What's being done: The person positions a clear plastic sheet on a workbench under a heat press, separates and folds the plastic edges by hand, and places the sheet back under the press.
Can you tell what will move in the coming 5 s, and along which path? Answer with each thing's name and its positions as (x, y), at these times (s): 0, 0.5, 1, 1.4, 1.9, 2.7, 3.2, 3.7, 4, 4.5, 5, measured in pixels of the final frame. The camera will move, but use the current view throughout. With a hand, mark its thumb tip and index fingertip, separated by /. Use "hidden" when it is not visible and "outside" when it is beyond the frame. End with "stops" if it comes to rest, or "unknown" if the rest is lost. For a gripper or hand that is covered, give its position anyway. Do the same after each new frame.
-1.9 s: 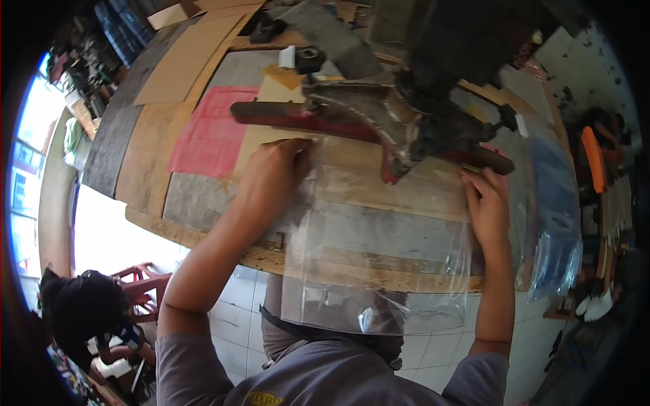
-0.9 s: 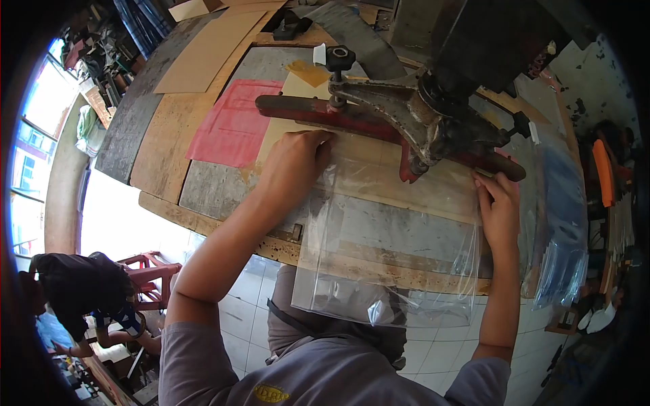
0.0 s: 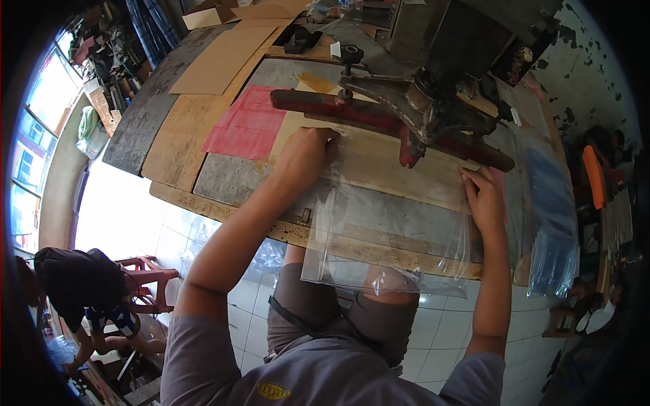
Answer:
left hand: (334, 142)/(334, 136) (335, 140)/(337, 131) (335, 152)/(344, 138) (330, 158)/(341, 146) (248, 192)/(265, 164) (327, 143)/(316, 146) (340, 139)/(324, 140) (334, 138)/(321, 117) (338, 144)/(323, 146) (336, 134)/(328, 141) (336, 134)/(329, 142)
right hand: (468, 178)/(463, 168) (469, 179)/(465, 168) (470, 180)/(465, 168) (471, 182)/(468, 172) (490, 243)/(493, 229) (469, 176)/(469, 167) (466, 179)/(465, 166) stops

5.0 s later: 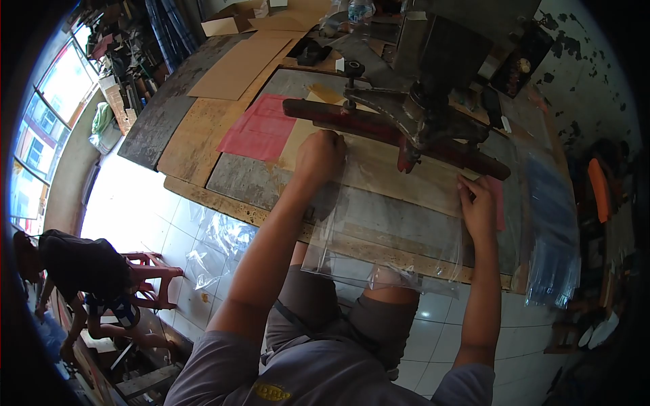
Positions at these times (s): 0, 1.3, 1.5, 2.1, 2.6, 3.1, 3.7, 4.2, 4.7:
clear plastic sheet: (389, 216) (401, 258) (415, 287) (411, 311) (420, 313) (417, 308) (398, 301) (396, 295) (387, 300)
left hand: (342, 139)/(336, 147) (331, 198)/(337, 202) (319, 236)/(333, 233) (274, 312)/(314, 299) (329, 323)/(341, 308) (303, 294)/(346, 284) (279, 223)/(309, 222) (271, 222)/(298, 220) (250, 217)/(278, 213)
right hand: (462, 185)/(461, 175) (508, 247)/(498, 242) (542, 271)/(533, 262) (557, 313)/(541, 310) (556, 316)/(542, 315) (555, 317)/(539, 319) (534, 317)/(529, 303) (527, 319)/(525, 310) (513, 339)/(508, 331)

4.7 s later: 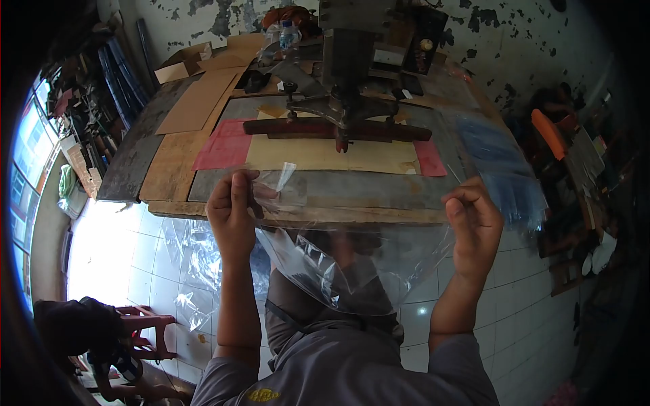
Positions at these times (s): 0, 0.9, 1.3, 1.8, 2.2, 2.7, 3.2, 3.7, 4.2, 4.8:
clear plastic sheet: (350, 231) (349, 229) (340, 235) (334, 242) (334, 246) (327, 247) (328, 246) (329, 244) (331, 238) (331, 224)
left hand: (237, 175)/(254, 175) (236, 175)/(252, 180) (235, 174)/(250, 176) (229, 175)/(244, 178) (231, 178)/(244, 179) (221, 177)/(234, 178) (212, 184)/(227, 184) (211, 185)/(225, 184) (217, 183)/(230, 184) (249, 168)/(260, 171)
right hand: (448, 199)/(446, 202) (455, 183)/(446, 193) (446, 180)/(441, 169) (432, 202)/(423, 189) (422, 219)/(426, 213) (424, 207)/(433, 214) (427, 201)/(425, 198) (431, 196)/(428, 185) (427, 189)/(425, 176) (421, 167)/(420, 169)

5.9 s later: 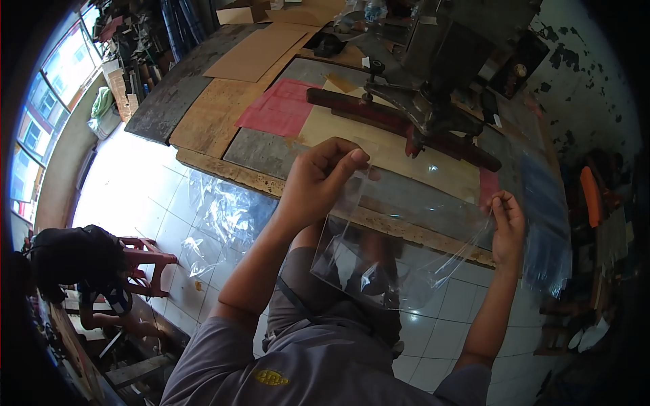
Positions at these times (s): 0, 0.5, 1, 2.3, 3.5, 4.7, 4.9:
clear plastic sheet: (404, 238) (413, 239) (417, 249) (412, 251) (418, 254) (402, 232) (393, 230)
left hand: (360, 153)/(363, 158) (360, 182)/(363, 182) (360, 197)/(373, 195) (349, 186)/(348, 165) (361, 202)/(370, 195) (341, 145)/(342, 145) (346, 146)/(342, 150)
right hand: (496, 198)/(492, 198) (518, 215)/(513, 212) (526, 224)/(523, 219) (529, 225)/(526, 220) (528, 225)/(526, 219) (496, 197)/(492, 194) (471, 185)/(470, 185)

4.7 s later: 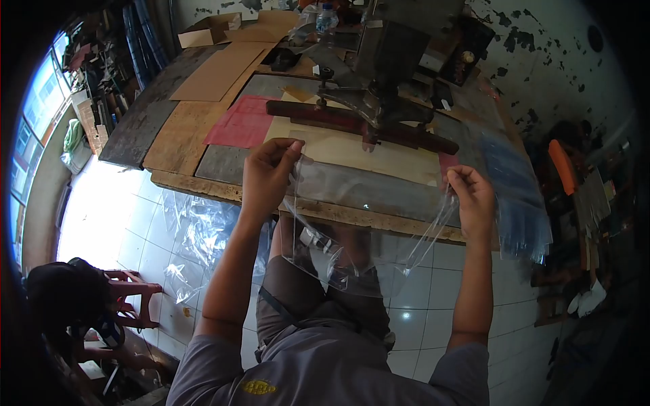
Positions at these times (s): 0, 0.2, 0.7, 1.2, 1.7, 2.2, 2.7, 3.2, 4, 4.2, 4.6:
clear plastic sheet: (366, 217) (360, 221) (358, 204) (357, 209) (362, 207) (362, 207) (362, 203) (361, 202) (361, 201) (361, 201) (360, 196)
left hand: (298, 145)/(300, 147) (305, 148)/(302, 153) (312, 139)/(309, 135) (312, 139)/(309, 139) (315, 136)/(312, 136) (318, 133)/(312, 134) (319, 131)/(314, 131) (320, 129)/(315, 129) (310, 136)/(310, 131) stops
right hand: (451, 172)/(448, 170) (429, 168)/(428, 169) (415, 158)/(418, 156) (417, 159)/(415, 156) (421, 157)/(418, 152) stops

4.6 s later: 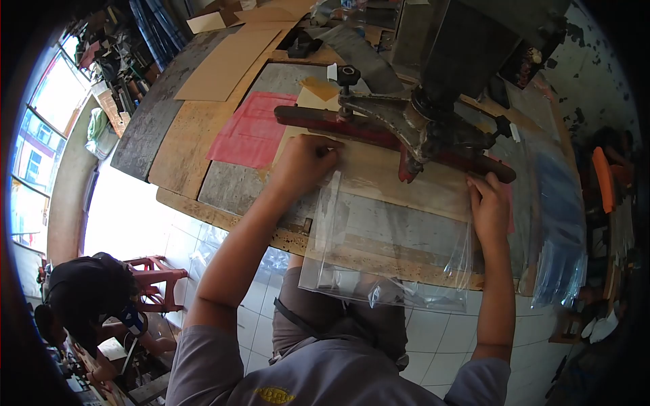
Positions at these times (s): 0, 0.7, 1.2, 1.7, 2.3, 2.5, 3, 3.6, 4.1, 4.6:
left hand: (333, 154)/(334, 146) (328, 174)/(329, 165) (273, 253)/(263, 232) (259, 250)/(263, 231) (263, 246)/(264, 230) (266, 242)/(265, 230) (267, 241)/(265, 230) (268, 242)/(264, 229) (270, 240)/(264, 230) (280, 238)/(263, 230)
right hand: (472, 185)/(471, 176) (479, 215)/(476, 204) (482, 287)/(491, 266) (472, 293)/(485, 271) stops

